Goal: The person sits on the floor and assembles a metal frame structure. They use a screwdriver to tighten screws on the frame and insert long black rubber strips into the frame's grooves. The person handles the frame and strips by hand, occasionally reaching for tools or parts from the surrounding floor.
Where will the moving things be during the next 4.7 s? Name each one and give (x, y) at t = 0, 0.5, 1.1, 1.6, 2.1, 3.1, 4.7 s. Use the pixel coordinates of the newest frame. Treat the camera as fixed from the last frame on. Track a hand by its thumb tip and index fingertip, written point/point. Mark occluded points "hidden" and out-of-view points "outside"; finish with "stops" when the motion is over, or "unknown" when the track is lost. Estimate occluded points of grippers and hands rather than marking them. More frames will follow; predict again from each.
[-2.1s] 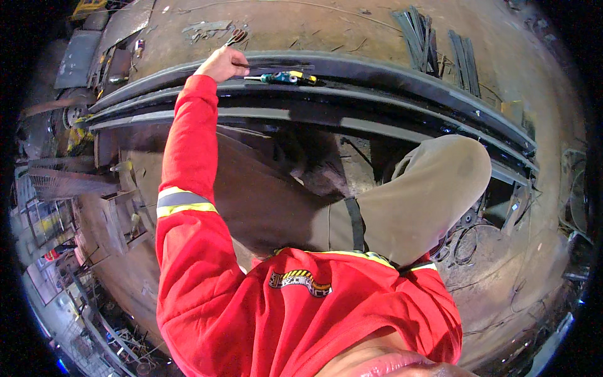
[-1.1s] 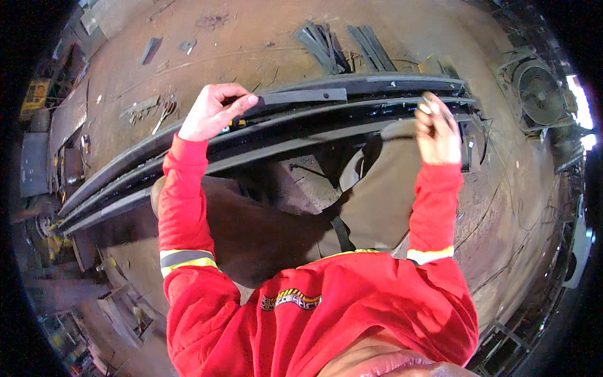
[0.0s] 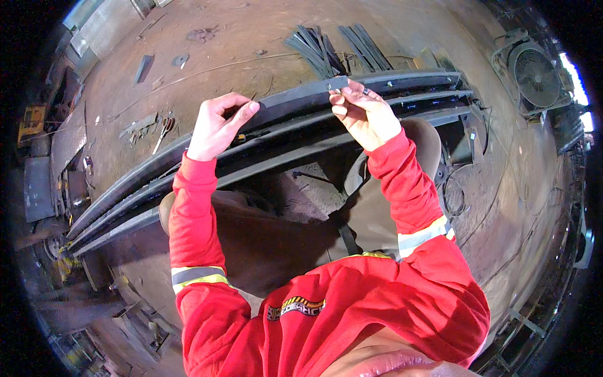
long black strip with end holes: (292, 93) (303, 110) (311, 108) (312, 110) (326, 129) (327, 132) (293, 111)
small silver bolt: (336, 91) (342, 112) (350, 109) (360, 112) (363, 131) (374, 144) hidden
small silver bolt: hidden hidden (364, 121) (368, 122) (384, 142) hidden (335, 109)
left hand: (254, 106)/(250, 109) (264, 115)/(259, 118) (269, 118)/(263, 120) (278, 116)/(274, 111) (287, 130)/(281, 129) (282, 133)/(278, 117) (274, 123)/(265, 118)
right hand: (347, 89)/(340, 83) (360, 100)/(345, 96) (365, 104)/(356, 107) (369, 104)/(345, 96) (385, 121)/(328, 101) (379, 126)/(368, 119) (339, 98)/(339, 86)

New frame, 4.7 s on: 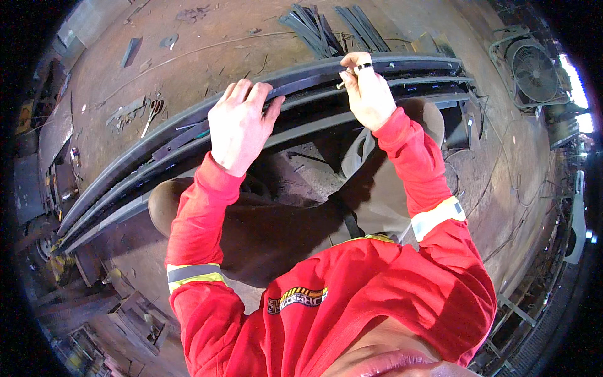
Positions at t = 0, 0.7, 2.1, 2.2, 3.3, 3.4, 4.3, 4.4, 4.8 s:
long black strip with end holes: (297, 86) (302, 93) (230, 87) (225, 87) (233, 83) (232, 83) (240, 108) (239, 109) (241, 118)
small silver bolt: hidden hidden (223, 9) (187, 19) hidden hidden hidden hidden hidden
small silver bolt: (341, 85) (348, 80) (347, 81) (331, 90) (285, 115) (282, 118) (266, 135) (266, 137) (265, 143)
left hand: (278, 97)/(268, 91) (283, 106)/(272, 98) (227, 74)/(227, 69) (213, 71)/(213, 66) (212, 66)/(207, 67) (213, 67)/(208, 68) (206, 61)/(213, 56) (207, 62)/(215, 56) (212, 64)/(215, 59)
right hand: (346, 74)/(346, 62) (345, 81)/(348, 66) (354, 78)/(334, 74) (341, 87)/(321, 81) (290, 117)/(284, 107) (289, 116)/(282, 100) (275, 159)/(279, 155) (274, 161)/(278, 157) (277, 167)/(277, 163)

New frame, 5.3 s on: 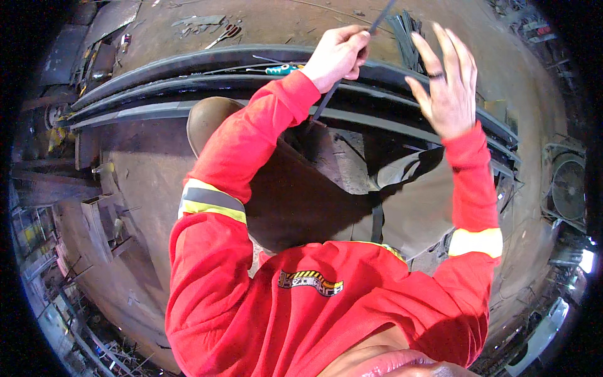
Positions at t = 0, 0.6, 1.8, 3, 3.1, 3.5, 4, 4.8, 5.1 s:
long black strip with end holes: (353, 55) (380, 94) (385, 65) (417, 74) (467, 64) (499, 229) (483, 229) stops
teal and white handled screwdriver: (278, 71) (278, 71) (278, 71) (359, 54) (390, 49) (453, 139) (507, 203) (516, 218) (512, 217)
left hand: (367, 36)/(377, 40) (321, 72)/(331, 87) (295, 65)/(309, 55) (345, 72)/(333, 65) (352, 58)/(347, 51) (404, 119)/(407, 117) (488, 181)/(479, 177) (500, 206)/(494, 199) (498, 207)/(492, 200)
right hand: (412, 74)/(416, 37) (427, 95)/(434, 84) (410, 93)/(414, 90) (434, 98)/(430, 82) (474, 98)/(476, 80) (484, 248)/(493, 241) (471, 244)/(479, 233) (474, 248)/(481, 236) (475, 249)/(481, 237)

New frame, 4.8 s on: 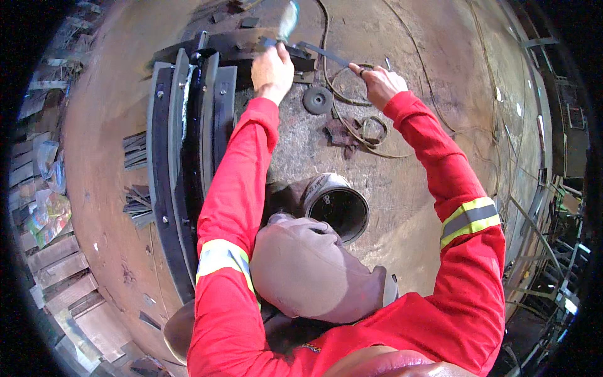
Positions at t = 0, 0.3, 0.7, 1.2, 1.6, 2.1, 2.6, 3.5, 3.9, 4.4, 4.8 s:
long black strip with end holes: (337, 59) (336, 58) (341, 60) (339, 61) (360, 70) (374, 94) (353, 78) (336, 70) stops
teal and white handled screwdriver: (287, 23) (289, 30) (298, 41) (304, 14) (211, 61) (125, 158) (244, 105) (315, 10) (302, 4) (304, 48) (114, 155)
left hand: (284, 45)/(278, 57) (287, 49)/(281, 61) (293, 56)/(284, 69) (294, 42)/(291, 55) (237, 94)/(241, 77) (156, 169)/(164, 126) (235, 127)/(229, 104) (310, 23)/(295, 21) (298, 23)/(280, 22) (301, 52)/(287, 54) (102, 181)/(126, 159)
right hand: (374, 81)/(351, 64) (375, 80)/(353, 64) (375, 83)/(351, 66) (373, 83)/(352, 65) (374, 106)/(370, 85) (384, 148)/(382, 114) (367, 110)/(365, 90) (355, 101)/(345, 80) (353, 101)/(343, 81) (350, 104)/(340, 80) (343, 100)/(344, 81)

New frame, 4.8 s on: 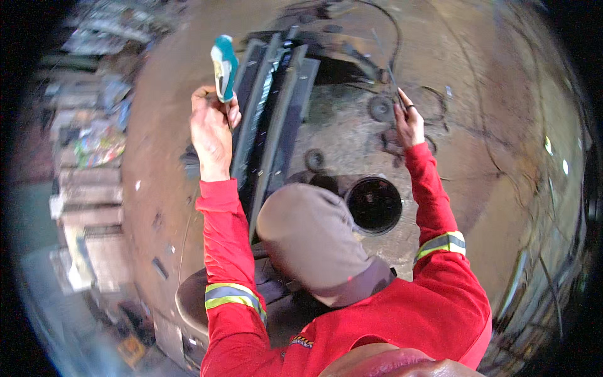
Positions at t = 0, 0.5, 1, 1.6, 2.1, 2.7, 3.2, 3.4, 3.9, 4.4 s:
long black strip with end holes: (392, 80) (238, 131) (115, 278) (164, 256) (173, 265) (188, 283) (190, 285) (190, 286) (202, 283) (199, 283)
teal and white handled screwdriver: (224, 70) (145, 346) (185, 349) (192, 323) (205, 325) stops
left hand: (194, 97)/(217, 91) (130, 344)/(151, 322) (176, 349)/(186, 334) (186, 320)/(193, 313) (195, 289)/(191, 282) (195, 306)/(195, 304) (199, 309)/(198, 306) stops
right hand: (395, 106)/(398, 90) (270, 161)/(252, 136) (123, 282)/(111, 272) (160, 258)/(157, 254) (183, 279)/(183, 274) (230, 233)/(231, 228) (230, 231)/(232, 228) (233, 224)/(235, 221) (193, 244)/(196, 239) (191, 251)/(194, 252)

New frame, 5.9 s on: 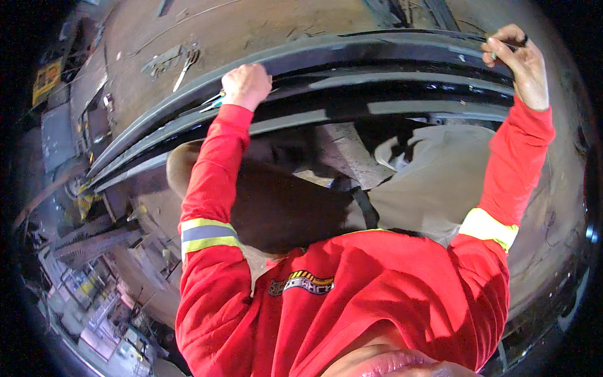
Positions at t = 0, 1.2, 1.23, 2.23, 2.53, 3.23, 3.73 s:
long black strip with end holes: (424, 30) (420, 69) (419, 68) (412, 58) (403, 57) (401, 54) (377, 41)
left hand: (269, 77)/(255, 78) (302, 60)/(302, 57) (305, 60)/(305, 57) (325, 66)/(321, 66) (322, 68)/(319, 67) (322, 70)/(319, 68) (292, 64)/(287, 59)
right hand: (492, 41)/(492, 41) (490, 79)/(497, 74) (491, 78)/(497, 73) (494, 55)/(496, 54) (493, 48)/(492, 47) (489, 44)/(489, 42) (465, 34)/(463, 30)

